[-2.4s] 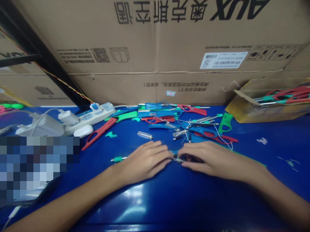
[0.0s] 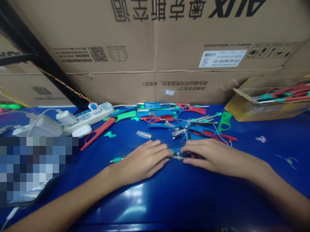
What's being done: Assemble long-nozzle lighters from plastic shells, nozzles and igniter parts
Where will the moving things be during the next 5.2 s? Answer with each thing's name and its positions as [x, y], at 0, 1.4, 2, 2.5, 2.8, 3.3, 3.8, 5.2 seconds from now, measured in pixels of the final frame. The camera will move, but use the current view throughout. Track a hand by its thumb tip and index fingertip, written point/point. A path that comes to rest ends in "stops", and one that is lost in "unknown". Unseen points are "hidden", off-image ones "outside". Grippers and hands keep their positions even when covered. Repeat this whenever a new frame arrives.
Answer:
right hand: [186, 163]/[180, 158] [187, 165]/[180, 158] [189, 167]/[182, 159] [191, 168]/[183, 158] [191, 168]/[182, 157] [191, 165]/[182, 157] [192, 163]/[189, 164] [192, 163]/[187, 164]

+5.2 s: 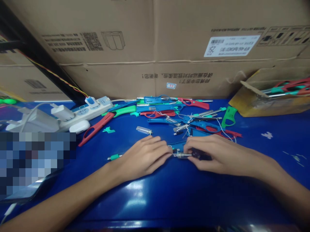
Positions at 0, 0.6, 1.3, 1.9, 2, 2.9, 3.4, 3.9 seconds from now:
left hand: [170, 156]/[171, 155] [170, 156]/[171, 156] [170, 156]/[170, 156] [170, 156]/[170, 156] [170, 156]/[170, 156] [169, 155]/[168, 158] [169, 156]/[167, 159] [168, 156]/[165, 159]
right hand: [194, 160]/[188, 160] [195, 160]/[190, 160] [195, 160]/[190, 161] [192, 160]/[188, 160] [191, 160]/[187, 160] [188, 160]/[186, 160] [188, 159]/[187, 160] [185, 160]/[182, 160]

